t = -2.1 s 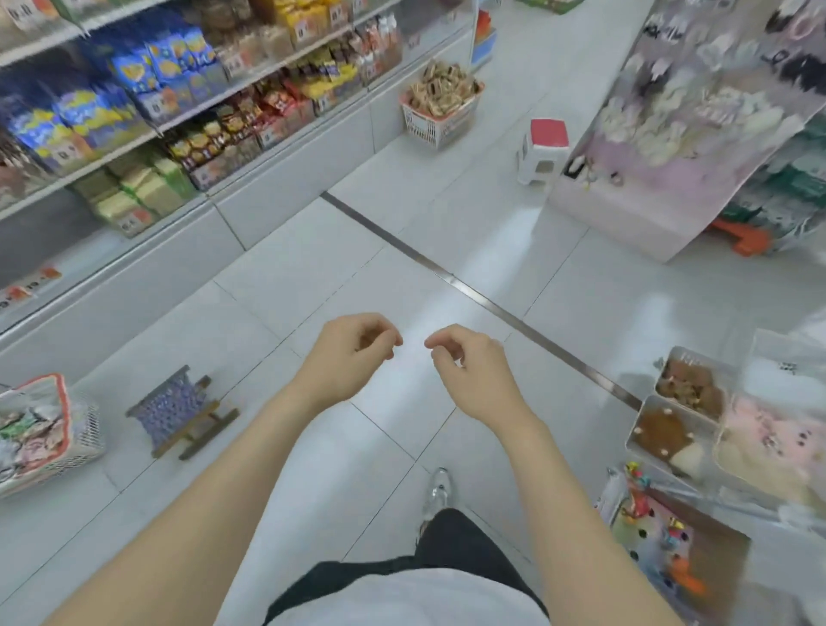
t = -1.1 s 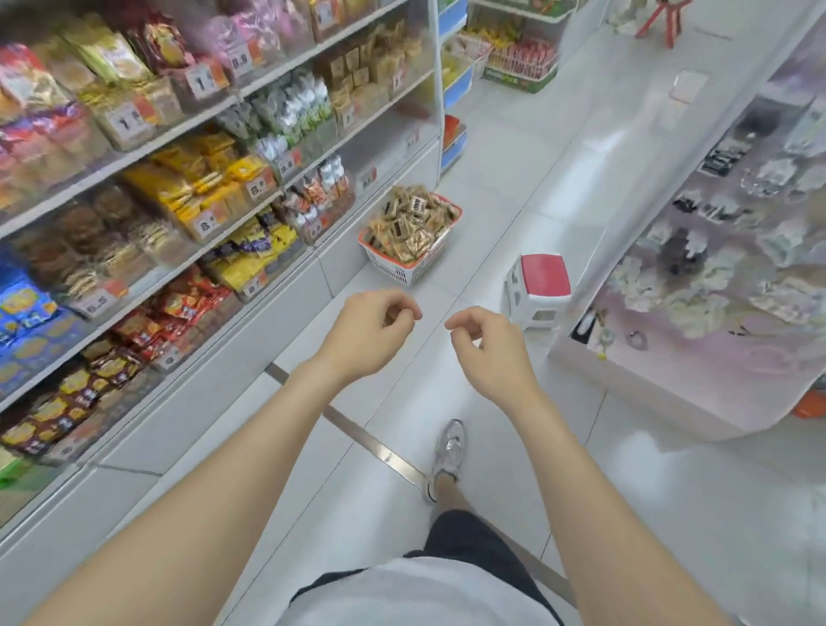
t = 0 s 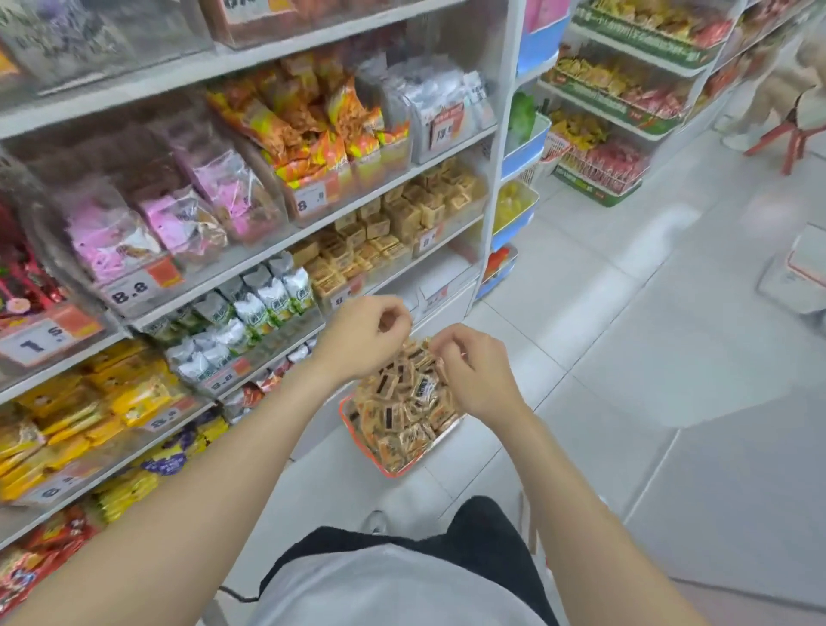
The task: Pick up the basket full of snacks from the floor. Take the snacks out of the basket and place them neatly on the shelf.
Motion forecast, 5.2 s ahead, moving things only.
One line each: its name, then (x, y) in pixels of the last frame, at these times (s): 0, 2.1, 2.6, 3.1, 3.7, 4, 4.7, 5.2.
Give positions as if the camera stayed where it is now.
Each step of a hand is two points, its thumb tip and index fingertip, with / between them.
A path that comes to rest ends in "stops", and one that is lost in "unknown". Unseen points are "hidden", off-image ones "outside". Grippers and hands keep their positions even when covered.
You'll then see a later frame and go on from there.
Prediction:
white basket with orange rim: (403, 410) (403, 410) (403, 410) (403, 410) (398, 404) (393, 407) (391, 412) (423, 386)

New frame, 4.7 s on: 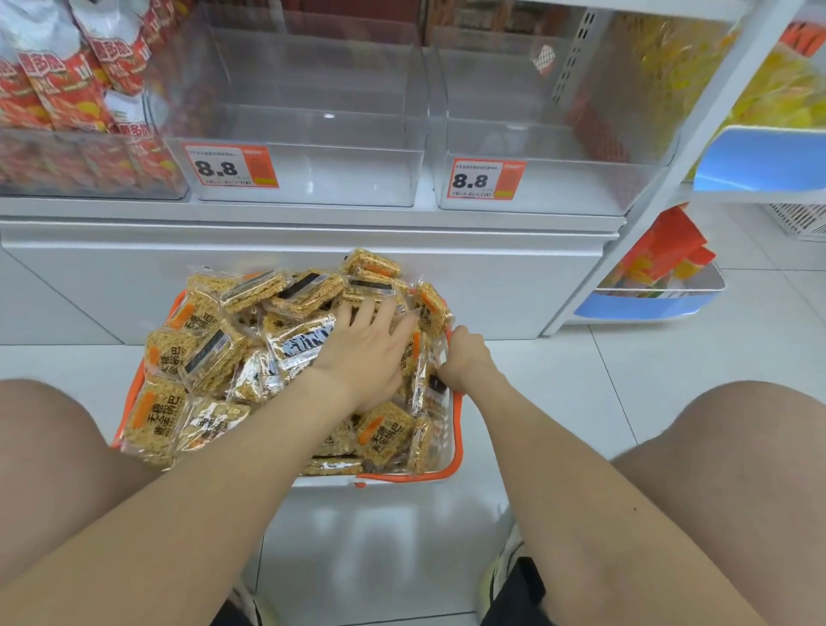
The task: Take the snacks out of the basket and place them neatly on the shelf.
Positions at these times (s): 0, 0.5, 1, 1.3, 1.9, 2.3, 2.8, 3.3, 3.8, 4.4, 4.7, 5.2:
white basket with orange rim: (297, 381) (379, 382) (394, 384) (381, 384) stops
golden rice cracker packet: hidden hidden hidden hidden (361, 241) (338, 221) (289, 84) (248, 87) stops
left hand: (399, 359)/(409, 308) (443, 358)/(441, 316) (360, 302)/(356, 265) (355, 327)/(354, 279) (321, 228)/(333, 216) (298, 211)/(309, 208) (216, 123)/(215, 93) (154, 89)/(184, 84) (174, 80)/(206, 85) (234, 114)/(219, 156) (231, 117)/(221, 165) (234, 114)/(211, 147)
right hand: (447, 368)/(455, 350) (535, 342)/(535, 349) (453, 241)/(434, 239) (408, 258)/(388, 253) (382, 218)/(390, 219) (372, 200)/(381, 210) (304, 106)/(308, 53) (275, 96)/(259, 62) (277, 89)/(265, 52) (266, 85)/(269, 64) (279, 73)/(283, 26) (274, 87)/(303, 38)

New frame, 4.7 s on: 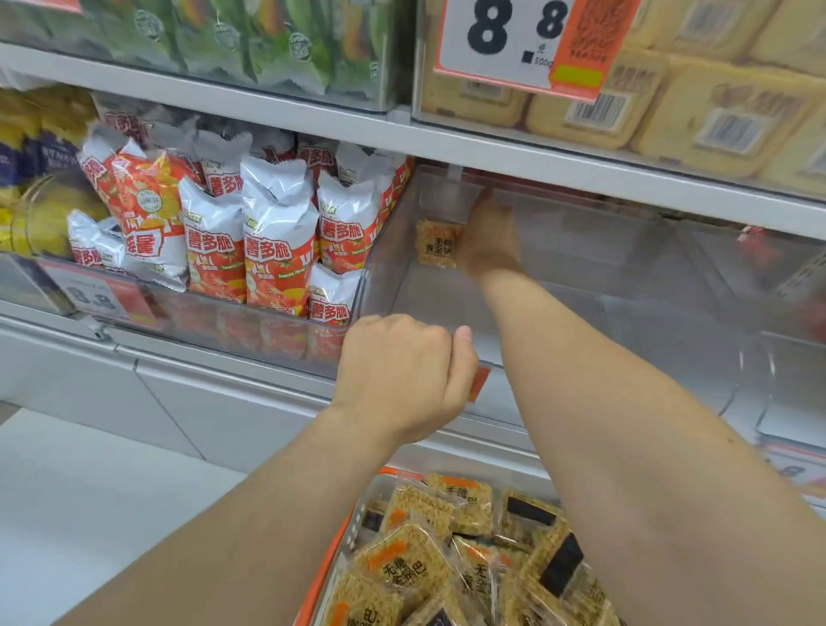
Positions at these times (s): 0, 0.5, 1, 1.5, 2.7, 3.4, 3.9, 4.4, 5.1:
golden rice cracker packet: (440, 244) (443, 244) (459, 255) (459, 255) (459, 255) hidden hidden hidden hidden
golden rice cracker packet: hidden hidden hidden (546, 589) (581, 427) (469, 265) (443, 256) (443, 254) (456, 264)
left hand: (456, 328)/(421, 379) (459, 323)/(424, 368) (462, 387)/(424, 360) outside/(511, 598) (523, 346)/(552, 382) (480, 321)/(444, 361) (473, 323)/(433, 360) (470, 321)/(434, 363) (502, 512)/(479, 535)
right hand: (477, 238)/(494, 192) (469, 253)/(514, 208) (510, 390)/(520, 391) outside/(571, 598) (693, 373)/(647, 387) (489, 258)/(494, 258) (468, 255)/(478, 244) (477, 267)/(462, 260) (562, 447)/(560, 484)

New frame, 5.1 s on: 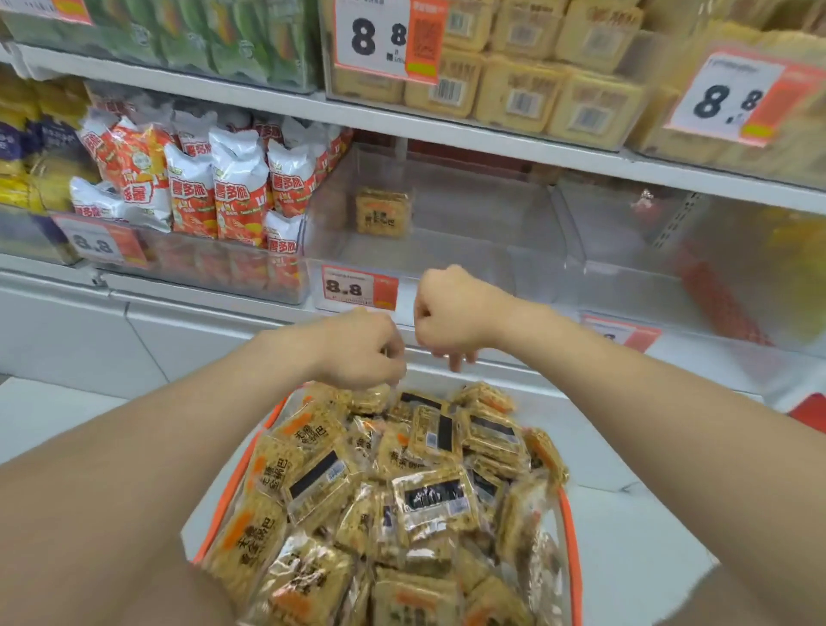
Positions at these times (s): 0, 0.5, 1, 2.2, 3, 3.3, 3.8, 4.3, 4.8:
golden rice cracker packet: hidden hidden (460, 365) (391, 227) (377, 221) stops
golden rice cracker packet: (435, 503) (435, 503) (435, 503) (435, 503) (435, 503) (435, 503) (435, 503) (418, 537) (437, 364)
left hand: (403, 366)/(388, 383) (433, 563)/(465, 457) (453, 338)/(472, 360) (387, 268)/(375, 279) (384, 270)/(374, 275) (392, 279)/(379, 271) (437, 474)/(416, 455) (412, 542)/(403, 492) (422, 352)/(426, 362)
right hand: (442, 322)/(442, 347) (481, 394)/(472, 398) (481, 297)/(472, 320) (404, 221)/(409, 206) (400, 222)/(396, 218) (413, 226)/(400, 225) (481, 381)/(484, 391) (485, 394)/(496, 403) (479, 335)/(457, 324)

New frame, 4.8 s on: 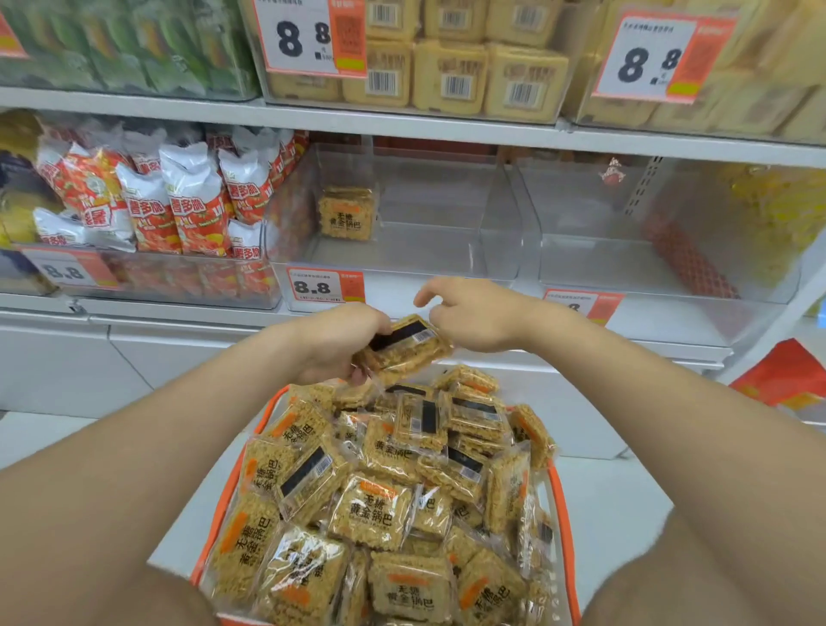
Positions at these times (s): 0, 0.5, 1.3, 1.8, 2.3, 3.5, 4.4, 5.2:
golden rice cracker packet: (404, 345) (394, 285) (367, 226) (347, 221) (339, 224) (337, 217) stops
golden rice cracker packet: hidden hidden hidden hidden hidden hidden (379, 293) (358, 239)
left hand: (388, 334)/(393, 344) (371, 239)/(392, 271) (313, 229)/(313, 229) (332, 255)/(331, 267) (331, 256)/(332, 271) (413, 448)/(409, 418) (349, 283)/(357, 288) (313, 215)/(348, 221)
right hand: (437, 311)/(419, 304) (407, 280)/(413, 272) (390, 232)/(398, 205) (368, 233)/(373, 217) (362, 229)/(392, 182) (449, 363)/(439, 361) (402, 275)/(415, 304) (385, 229)/(391, 225)

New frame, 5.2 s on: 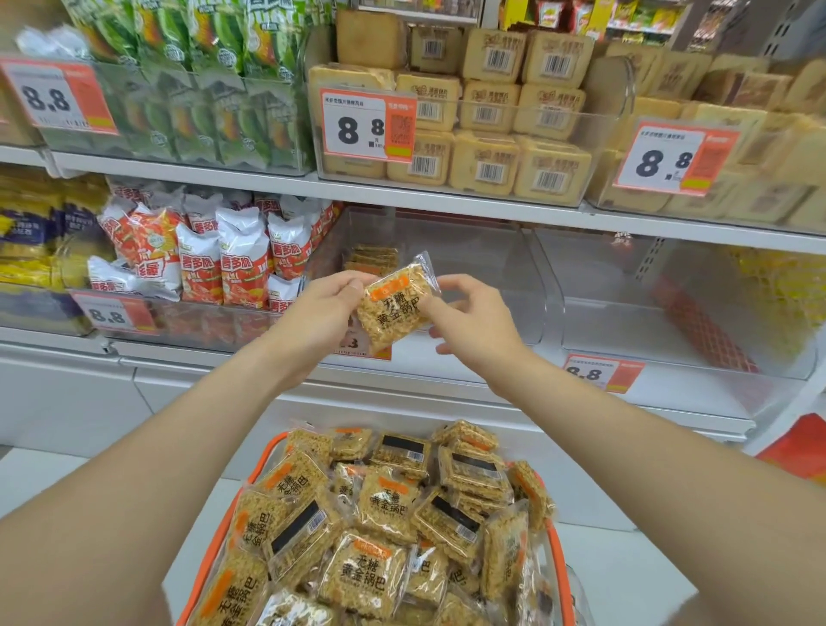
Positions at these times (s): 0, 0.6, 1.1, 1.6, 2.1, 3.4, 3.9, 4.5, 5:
golden rice cracker packet: (395, 303) (371, 286) (367, 284) (367, 288) (368, 283) (368, 283) (368, 283) hidden hidden
golden rice cracker packet: hidden hidden hidden hidden hidden (410, 397) (393, 326) (387, 284) (360, 296)
left hand: (355, 279)/(385, 286) (324, 263)/(331, 272) (351, 314)/(355, 333) (351, 315)/(356, 335) (387, 319)/(381, 337) (411, 361)/(404, 361) (366, 309)/(368, 306) (340, 314)/(347, 314) (362, 322)/(357, 325)
right hand: (421, 296)/(425, 291) (395, 271)/(403, 285) (391, 279)/(394, 282) (381, 302)/(396, 291) (408, 297)/(401, 313) (404, 365)/(422, 384) (420, 318)/(413, 299) (395, 277)/(402, 263) (364, 296)/(389, 278)

